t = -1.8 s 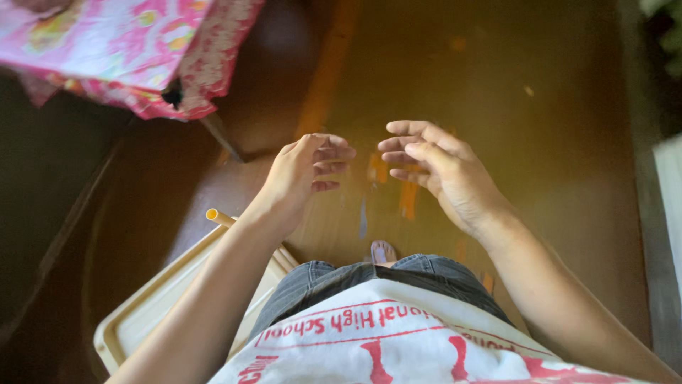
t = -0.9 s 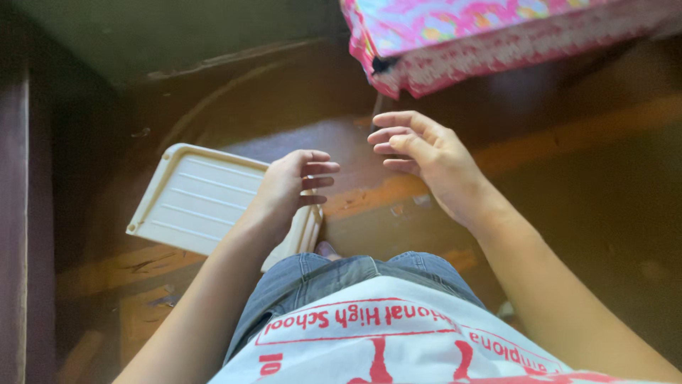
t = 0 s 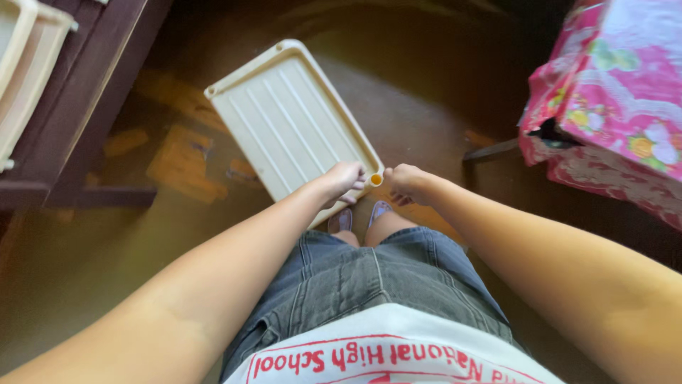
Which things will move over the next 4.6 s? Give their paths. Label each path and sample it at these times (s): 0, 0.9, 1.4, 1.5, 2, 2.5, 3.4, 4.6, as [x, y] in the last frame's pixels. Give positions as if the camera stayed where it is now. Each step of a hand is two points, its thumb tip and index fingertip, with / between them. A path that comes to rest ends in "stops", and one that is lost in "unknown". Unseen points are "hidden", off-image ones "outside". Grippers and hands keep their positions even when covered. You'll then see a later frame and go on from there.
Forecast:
cream plastic tube: [375, 182] [363, 189] [355, 150] [348, 143] [363, 184] [322, 286] outside outside
left hand: [360, 169]/[365, 178] [347, 172]/[352, 178] [287, 124]/[294, 128] [276, 123]/[286, 128] [262, 187]/[279, 186] [228, 337]/[247, 312] outside outside
right hand: [388, 171]/[390, 191] [366, 176]/[379, 188] [391, 142]/[409, 167] [395, 142]/[412, 172] [447, 165]/[437, 182] [410, 243]/[392, 243] [55, 269]/[64, 249] outside

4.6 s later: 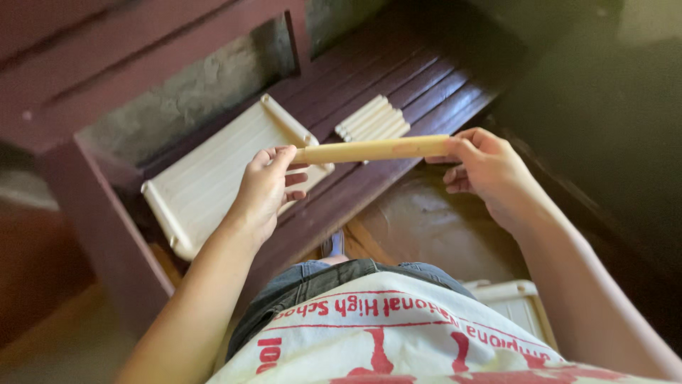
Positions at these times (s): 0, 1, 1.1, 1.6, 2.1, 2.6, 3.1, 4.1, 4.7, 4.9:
cream plastic tube: [371, 150] [369, 22] [368, 26] [355, 75] [355, 105] [357, 115] stops
left hand: [288, 148]/[294, 154] [317, 45]/[314, 60] [317, 52]/[316, 65] [321, 105]/[322, 111] [333, 134]/[333, 132] [331, 132]/[332, 138] [329, 133]/[327, 141] [318, 17]/[323, 6] [351, 29]/[343, 18] [384, 79]/[369, 65]
right hand: [452, 140]/[447, 148] outside outside/[410, 1] [387, 45]/[389, 55] [378, 88]/[379, 93] [379, 102]/[383, 105] [378, 98]/[386, 102] outside outside outside

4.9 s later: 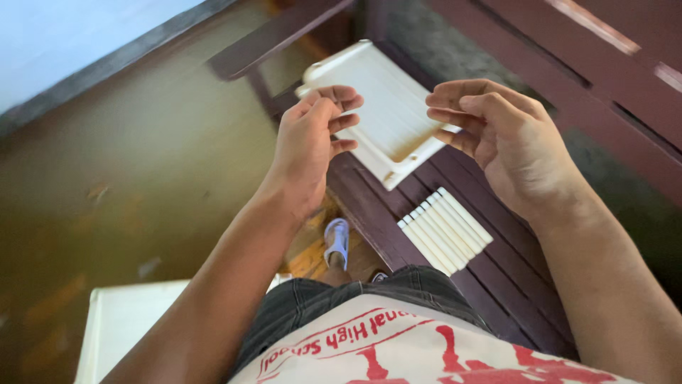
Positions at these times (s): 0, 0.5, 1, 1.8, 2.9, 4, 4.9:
left hand: [333, 109]/[351, 97] [190, 144]/[202, 127] [22, 135]/[28, 116] outside outside outside [55, 299]/[56, 306]
right hand: [474, 99]/[441, 95] [284, 80]/[263, 84] [65, 36]/[53, 48] outside outside outside outside

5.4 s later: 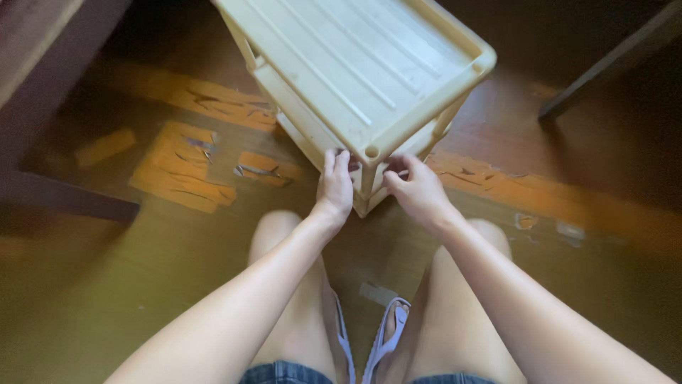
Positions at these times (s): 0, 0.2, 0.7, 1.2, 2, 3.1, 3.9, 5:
cream plastic tiered shelf rack: [357, 80] [357, 80] [363, 89] [368, 91] [362, 91] [366, 114] [372, 109] [374, 115]
left hand: [344, 152]/[352, 153] [359, 162]/[366, 153] [375, 170]/[368, 162] [387, 154]/[389, 145] [378, 142]/[384, 144] [380, 177]/[379, 172] [379, 168]/[382, 166] [384, 177]/[386, 174]
right hand: [389, 176]/[389, 164] [382, 173]/[379, 157] [381, 170]/[376, 158] [389, 133]/[383, 142] [382, 118]/[379, 139] [388, 149]/[392, 166] [389, 144]/[397, 161] [396, 161]/[390, 168]

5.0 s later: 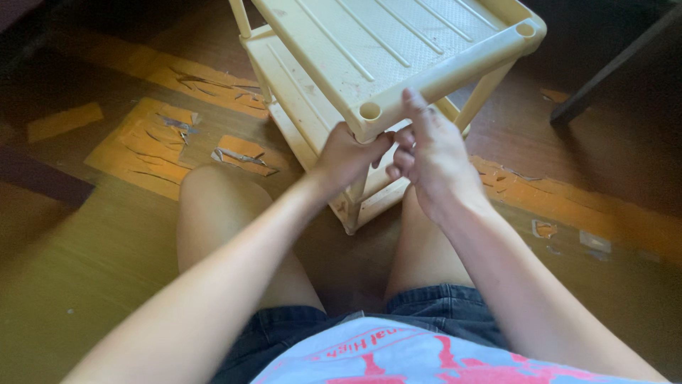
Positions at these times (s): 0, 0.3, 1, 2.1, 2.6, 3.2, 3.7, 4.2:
cream plastic tiered shelf rack: [378, 77] [375, 79] [374, 74] [371, 75] [373, 79] [312, 79] [309, 84] [295, 98]
left hand: [391, 134]/[394, 134] [392, 131]/[389, 133] [393, 112]/[393, 119] [370, 108]/[368, 114] [367, 119]/[362, 130] [228, 68]/[199, 68] [358, 109]/[347, 90] [372, 92]/[375, 98]
right hand: [412, 97]/[401, 116] [429, 71]/[411, 83] [428, 57]/[419, 67] [409, 58]/[396, 68] [485, 84]/[497, 82] [401, 79]/[393, 72] [421, 39]/[409, 63] [399, 64]/[389, 93]

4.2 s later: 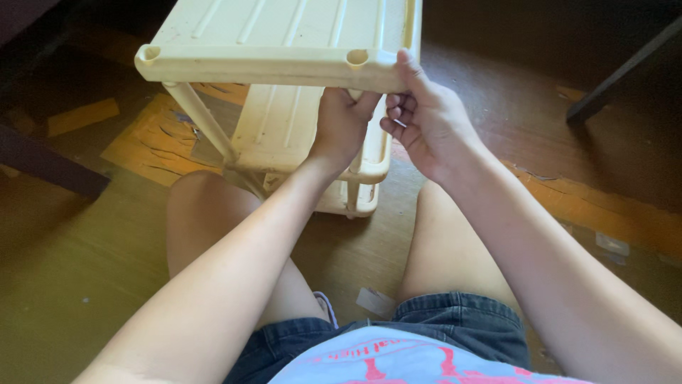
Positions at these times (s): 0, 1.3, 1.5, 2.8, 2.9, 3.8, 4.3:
cream plastic tiered shelf rack: [304, 91] [311, 93] [313, 95] [351, 87] [370, 85] [385, 77] [383, 81]
left hand: [382, 85]/[384, 91] [394, 97]/[391, 100] [407, 104]/[397, 111] [380, 116]/[378, 112] [362, 112]/[363, 113] [399, 101]/[393, 109] [408, 94]/[406, 93]
right hand: [409, 55]/[399, 85] [397, 60]/[394, 54] [404, 60]/[399, 54] [402, 94]/[395, 101] [387, 89]/[382, 99] [435, 77]/[429, 84] [441, 70]/[429, 80]

